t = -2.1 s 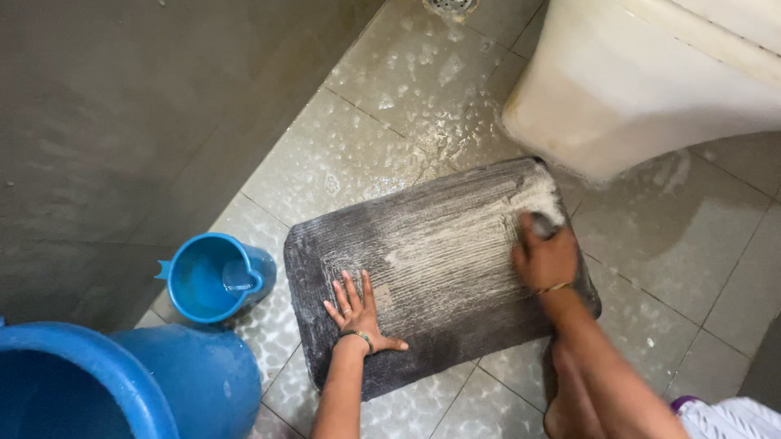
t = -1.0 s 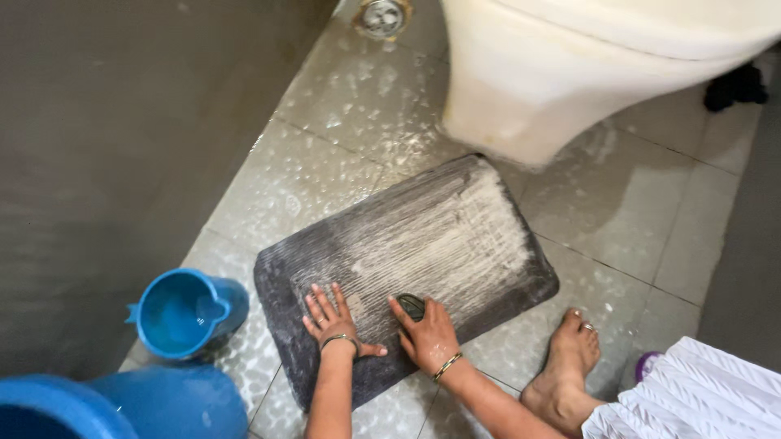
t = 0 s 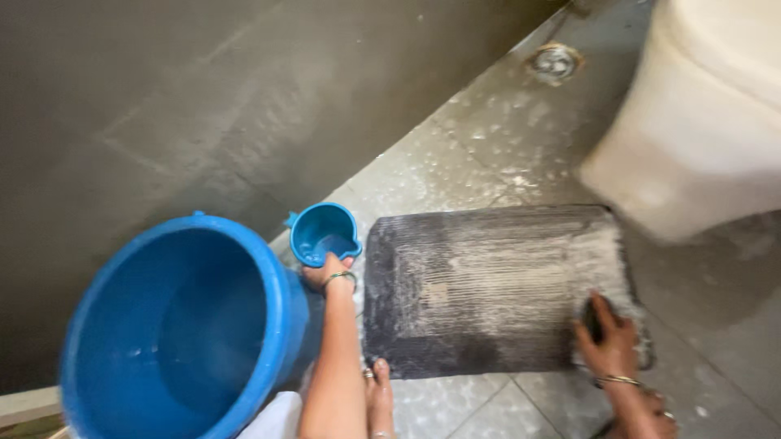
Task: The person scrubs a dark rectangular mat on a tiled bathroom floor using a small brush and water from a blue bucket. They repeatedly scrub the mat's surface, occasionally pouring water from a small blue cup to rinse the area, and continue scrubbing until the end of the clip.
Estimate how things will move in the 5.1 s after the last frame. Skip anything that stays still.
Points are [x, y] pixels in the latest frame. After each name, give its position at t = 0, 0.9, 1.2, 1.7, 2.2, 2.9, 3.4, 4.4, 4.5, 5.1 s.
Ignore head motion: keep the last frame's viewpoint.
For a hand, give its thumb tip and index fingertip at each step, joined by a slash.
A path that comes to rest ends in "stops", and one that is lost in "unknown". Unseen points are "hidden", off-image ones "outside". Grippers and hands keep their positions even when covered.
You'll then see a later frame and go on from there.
small black scrub brush: [597, 320] [594, 259] [729, 275] [761, 307] [772, 318] [521, 278] [478, 315] [451, 328] [453, 325] [444, 312]
small blue plastic mug: [325, 237] [250, 187] [190, 295] [209, 324] [206, 337] [370, 311] [404, 308] [338, 228] [338, 228] [333, 243]
left hand: [331, 252]/[320, 252] [238, 231]/[243, 209] [180, 317]/[159, 290] [209, 370]/[230, 303] [175, 357]/[176, 324] [312, 288]/[334, 233] [394, 279]/[400, 255] [337, 249]/[316, 240] [333, 250]/[313, 248] [385, 361]/[350, 341]
right hand: [577, 324]/[597, 291] [587, 291]/[556, 242] [722, 307]/[674, 253] [752, 350]/[700, 276] [767, 361]/[716, 273] [512, 296]/[503, 249] [458, 304]/[457, 265] [452, 346]/[435, 305] [452, 346]/[437, 303] [433, 327]/[439, 285]

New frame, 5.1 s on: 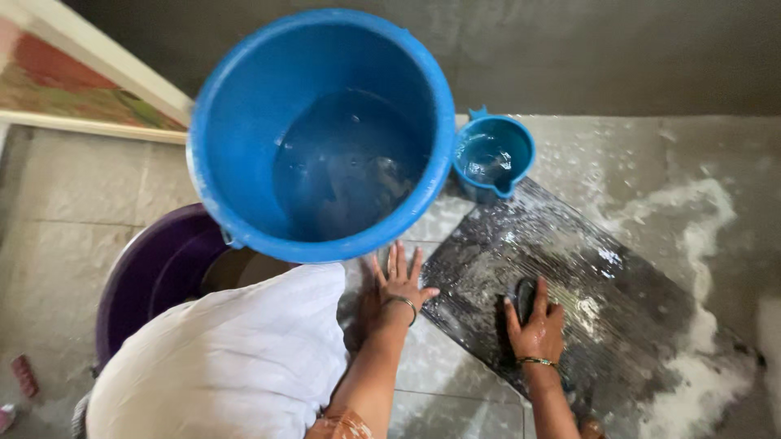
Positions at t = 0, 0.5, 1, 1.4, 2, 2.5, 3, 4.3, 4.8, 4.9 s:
small black scrub brush: [525, 301] [480, 279] [471, 269] [446, 281] [416, 313] [431, 282] [470, 299] [466, 264] [517, 287] [518, 286]
left hand: [435, 290]/[419, 249] [412, 295]/[421, 249] [417, 303]/[412, 245] [409, 305]/[413, 244] [411, 283]/[417, 246] [409, 292]/[419, 243] [416, 298]/[420, 243] [424, 276]/[410, 245] [507, 196]/[494, 173] [505, 197]/[495, 186]
right hand: [504, 303]/[541, 276] [462, 296]/[466, 252] [459, 288]/[460, 241] [436, 301]/[434, 254] [415, 334]/[423, 284] [411, 291]/[457, 268] [443, 307]/[492, 286] [466, 269]/[468, 242] [533, 286]/[534, 266] [533, 281]/[533, 263]

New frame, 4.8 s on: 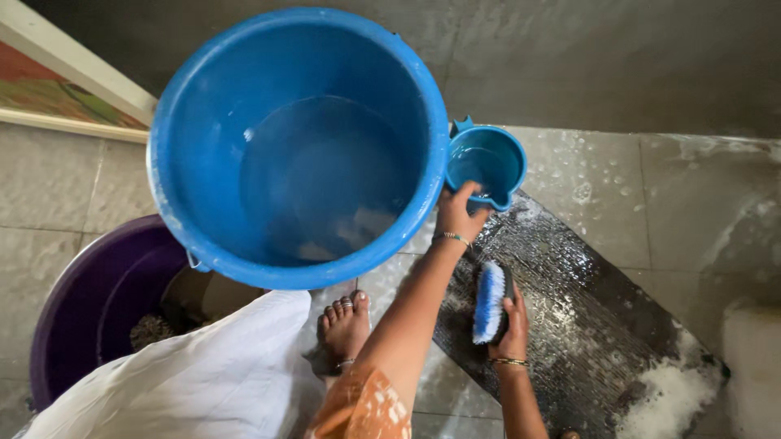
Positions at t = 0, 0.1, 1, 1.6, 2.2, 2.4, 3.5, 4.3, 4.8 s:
small black scrub brush: [493, 301] [495, 300] [462, 304] [480, 324] [436, 294] [471, 243] [489, 276] [514, 239] [500, 296]
left hand: [488, 210]/[475, 186] [485, 211]/[475, 199] [477, 202]/[472, 196] [397, 293]/[388, 269] [421, 347]/[406, 314] [423, 347]/[410, 310] [481, 292]/[463, 253] stops
right hand: [510, 301]/[510, 280] [510, 296]/[509, 277] [460, 300]/[452, 279] [484, 319]/[484, 295] [428, 308]/[424, 285] [459, 255]/[470, 237] [497, 282]/[505, 266] [502, 258]/[501, 228] [492, 314]/[498, 284]

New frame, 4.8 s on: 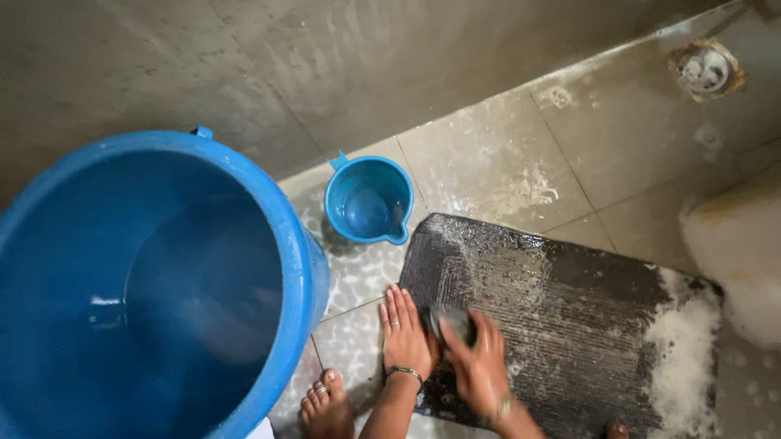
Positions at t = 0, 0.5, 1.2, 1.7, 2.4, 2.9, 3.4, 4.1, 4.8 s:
small black scrub brush: [450, 326] [518, 216] [520, 277] [497, 351] [576, 259] [543, 371] [565, 365] [579, 360] [521, 330]
small blue plastic mug: [369, 200] [369, 200] [369, 200] [369, 200] [369, 200] [369, 200] [369, 200] [373, 197] [429, 220]
left hand: [432, 327]/[400, 291] [441, 333]/[420, 293] [450, 339]/[425, 289] [449, 368]/[431, 287] [444, 380]/[433, 287] [438, 374]/[433, 279] [427, 363]/[432, 273] [387, 231]/[368, 217] [410, 261]/[416, 248]
right hand: [452, 346]/[442, 317] [506, 240]/[503, 216] [515, 303]/[511, 280] [498, 372]/[483, 346] [559, 274]/[563, 249] [528, 371]/[549, 359] [554, 361]/[575, 360] [560, 364]/[595, 343] [500, 340]/[520, 309]

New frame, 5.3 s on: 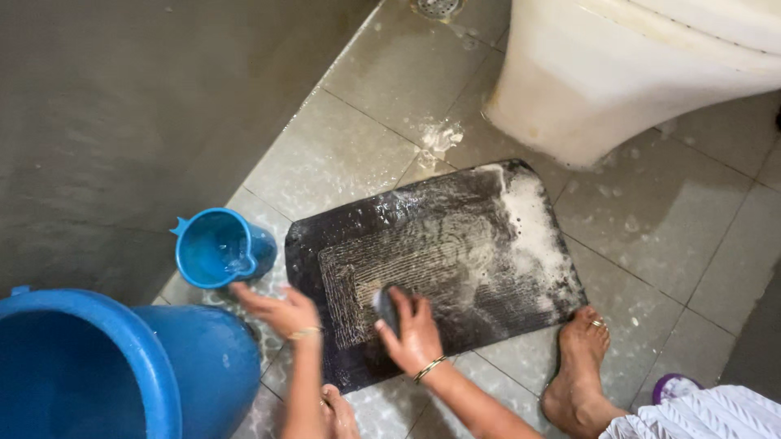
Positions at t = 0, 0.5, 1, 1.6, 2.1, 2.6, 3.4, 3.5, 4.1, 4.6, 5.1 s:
dark rectangular mat: [433, 271] [433, 271] [433, 271] [433, 271] [433, 271] [433, 271] [433, 271] [433, 271] [433, 271] [433, 271] [425, 295]
small black scrub brush: [390, 310] [548, 267] [536, 287] [440, 301] [552, 229] [534, 207] [562, 179] [579, 170] [515, 177] [523, 193] [565, 285]
left hand: [290, 286]/[246, 281] [417, 323]/[375, 277] [415, 330]/[368, 275] [407, 357]/[363, 279] [404, 358]/[363, 280] stops
right hand: [383, 323]/[401, 287] [523, 280]/[537, 252] [515, 306]/[520, 270] [437, 316]/[443, 286] [528, 238]/[545, 220] [511, 222]/[522, 199] [541, 188]/[557, 167] [547, 180]/[567, 159] [489, 191]/[505, 179] [521, 182]/[538, 172] [564, 279]/[548, 251]

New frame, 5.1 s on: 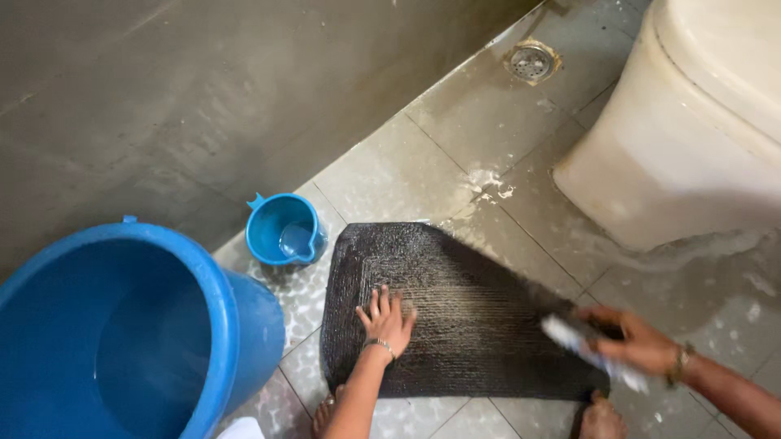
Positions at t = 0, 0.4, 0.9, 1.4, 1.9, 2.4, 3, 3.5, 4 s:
dark rectangular mat: [454, 317] [471, 381] [568, 262] [453, 263] [458, 362] stops
small black scrub brush: [588, 349] [676, 417] outside [513, 408] [491, 382] [473, 255] [563, 301] [631, 346] [585, 333]
small blue plastic mug: [284, 229] [284, 229] [284, 229] [284, 229] [296, 215] [381, 164] [60, 381] [177, 325] [29, 359]
left hand: [418, 307]/[389, 283] [362, 270]/[343, 272] [332, 139]/[323, 124] [342, 252]/[319, 238] [320, 237]/[301, 235] [421, 250]/[422, 193] [93, 402]/[82, 347] [189, 374]/[167, 352] outside
right hand: [590, 342]/[578, 312] [697, 432]/[659, 372] [755, 374]/[730, 306] [519, 416]/[501, 392] [497, 399]/[486, 353] [446, 250]/[487, 217] [572, 339]/[567, 263] [642, 388]/[630, 306] [594, 371]/[579, 295]

